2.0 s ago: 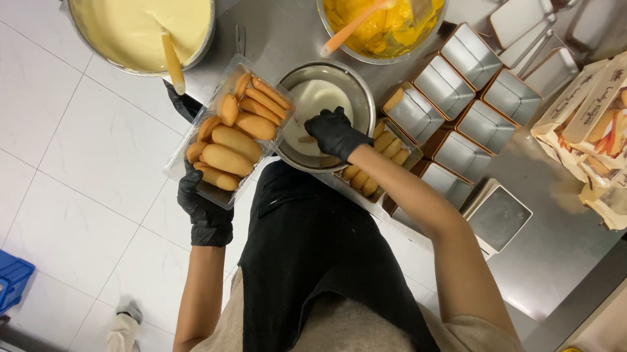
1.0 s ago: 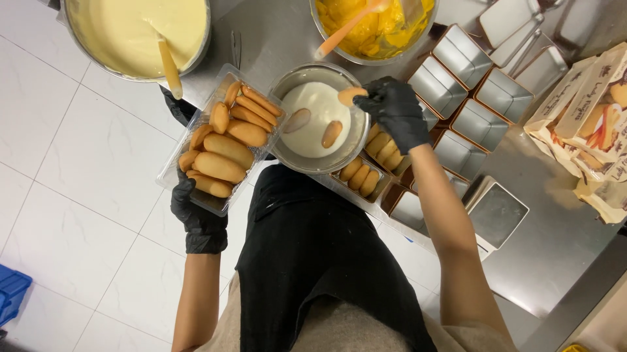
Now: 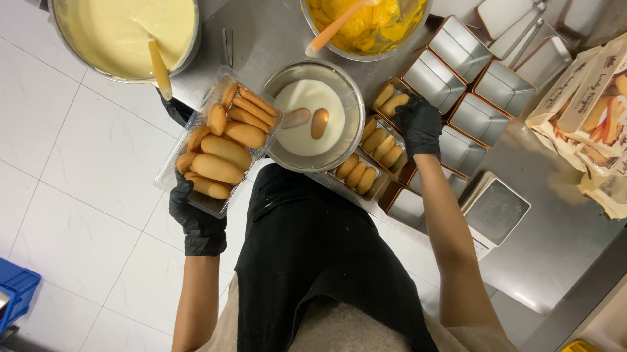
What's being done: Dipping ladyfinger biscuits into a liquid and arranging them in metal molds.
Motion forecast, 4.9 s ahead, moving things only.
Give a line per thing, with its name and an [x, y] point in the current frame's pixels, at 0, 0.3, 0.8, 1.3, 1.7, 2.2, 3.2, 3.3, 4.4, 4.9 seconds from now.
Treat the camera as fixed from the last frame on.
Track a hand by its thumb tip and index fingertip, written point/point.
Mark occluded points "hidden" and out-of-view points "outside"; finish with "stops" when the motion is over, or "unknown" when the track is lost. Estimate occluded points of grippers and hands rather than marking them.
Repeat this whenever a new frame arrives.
ladyfinger biscuit: [319, 123] [319, 123] [318, 135] [317, 144] [314, 135] [353, 130] [410, 124] [405, 123] [398, 112] [398, 112]
right hand: [396, 107]/[405, 103] [390, 109]/[400, 107] [313, 134]/[294, 123] [316, 130]/[310, 122] [328, 124]/[314, 118] [341, 108]/[333, 105] [419, 119]/[417, 106] [414, 118]/[413, 107] [295, 125]/[282, 114] [320, 119]/[310, 97]

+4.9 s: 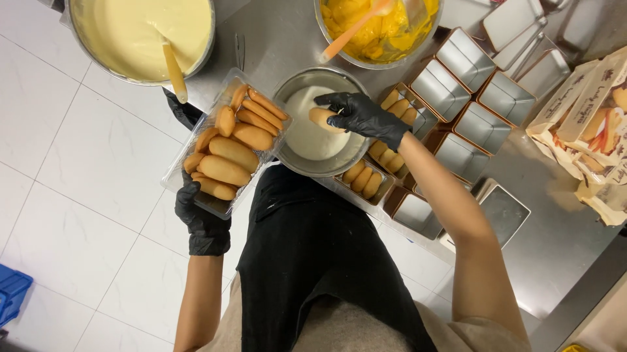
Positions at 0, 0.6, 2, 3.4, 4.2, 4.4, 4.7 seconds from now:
ladyfinger biscuit: [325, 119] hidden [342, 107] [324, 115] [325, 124] [322, 119] [321, 129]
right hand: [328, 121]/[318, 99] [347, 103]/[341, 84] [349, 105]/[350, 82] [329, 120]/[327, 92] [327, 130]/[326, 111] [327, 129]/[331, 107] [324, 135]/[324, 116]

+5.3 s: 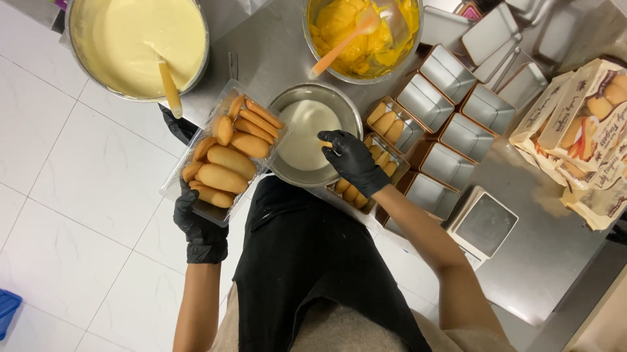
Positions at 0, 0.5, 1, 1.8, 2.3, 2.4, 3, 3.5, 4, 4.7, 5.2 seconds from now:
clear plastic tray of ladyfingers: [223, 153] [224, 152] [228, 152] [237, 151] [234, 152] stops
ladyfinger biscuit: [326, 144] [326, 132] [330, 146] [395, 145] hidden hidden hidden hidden hidden hidden hidden
left hand: [192, 196]/[195, 162] [194, 194]/[197, 160] [195, 191]/[199, 159] [202, 185]/[206, 153] [200, 186]/[207, 151] [200, 186]/[206, 150] [200, 184]/[205, 149] [197, 186]/[200, 154] stops
right hand: [323, 149]/[321, 132] [326, 144]/[326, 127] [329, 148]/[328, 131] [407, 143]/[404, 140] [396, 147]/[393, 147] [396, 146]/[393, 147] [407, 146]/[405, 151] [406, 146]/[400, 140] [406, 149]/[403, 140] [406, 147]/[401, 137] [412, 149]/[409, 148]

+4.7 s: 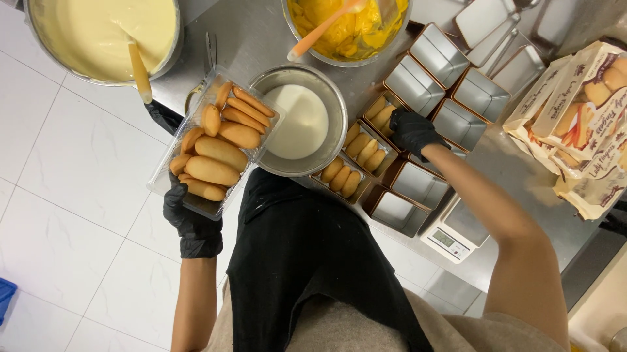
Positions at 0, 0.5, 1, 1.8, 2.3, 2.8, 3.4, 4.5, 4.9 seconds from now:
clear plastic tray of ladyfingers: [214, 145] [214, 145] [211, 145] [242, 148] [240, 146] [245, 151] [238, 149] [191, 161] [192, 160]
left hand: [181, 186]/[184, 151] [180, 186]/[185, 152] [178, 187]/[180, 154] [214, 181]/[214, 147] [219, 181]/[214, 148] [224, 183]/[223, 148] [216, 188]/[210, 149] [170, 208]/[162, 176] [169, 209]/[162, 177]
right hand: [400, 133]/[395, 123] [406, 135]/[403, 134] [409, 134]/[405, 134] [247, 175]/[235, 136] [242, 178]/[232, 135] [247, 170]/[239, 132] [239, 173]/[226, 144] [309, 120]/[306, 90] [299, 138]/[293, 125]

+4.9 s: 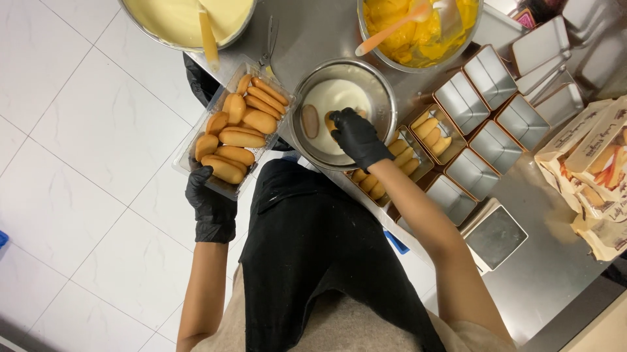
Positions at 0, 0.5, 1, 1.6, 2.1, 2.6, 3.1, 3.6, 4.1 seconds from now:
clear plastic tray of ladyfingers: [235, 128] [266, 135] [267, 135] [235, 127] stops
ladyfinger biscuit: [361, 114] [361, 114] [361, 114] [361, 114] [361, 114] [313, 98] [324, 102] stops
ladyfinger biscuit: [331, 122] [355, 134] stops
ladyfinger biscuit: [242, 139] [268, 142] [276, 132] [330, 109] stops
left hand: [207, 171]/[202, 139] [241, 170]/[234, 136] [237, 168]/[235, 130] [204, 167]/[205, 134] [200, 171]/[201, 136] stops
right hand: [334, 129]/[331, 115] [272, 153]/[266, 123] [274, 143]/[272, 117] [339, 111]/[335, 95] [329, 120]/[320, 103] [331, 104]/[325, 91] [333, 100]/[335, 90] [334, 109]/[336, 94] [340, 99]/[341, 87]

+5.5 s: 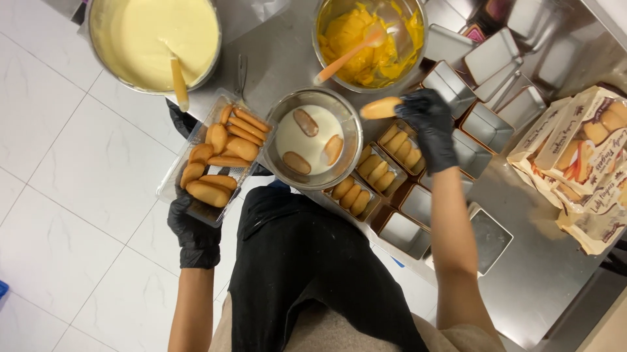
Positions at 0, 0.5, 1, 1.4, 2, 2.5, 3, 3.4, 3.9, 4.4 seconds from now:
ladyfinger biscuit: [380, 109] [409, 106] [399, 96] stops
ladyfinger biscuit: [296, 162] [296, 162] [296, 162] [290, 161] [291, 151] [291, 140] [327, 123] [333, 116] [328, 130] [424, 102]
left hand: [186, 197]/[188, 165] [188, 196]/[191, 163] [181, 201]/[185, 172] [186, 202]/[187, 172] [180, 207]/[182, 177] [179, 209]/[181, 178] [180, 209]/[182, 178] [178, 208]/[181, 177] [181, 207]/[185, 176] [183, 197]/[188, 171]
right hand: [398, 111]/[410, 98] [414, 105]/[422, 99] [411, 119]/[411, 108] [298, 168]/[295, 150] [297, 161]/[295, 147] [308, 142]/[301, 127] [339, 122]/[339, 101] [338, 119]/[341, 102] [335, 130]/[344, 114] [428, 107]/[438, 96]

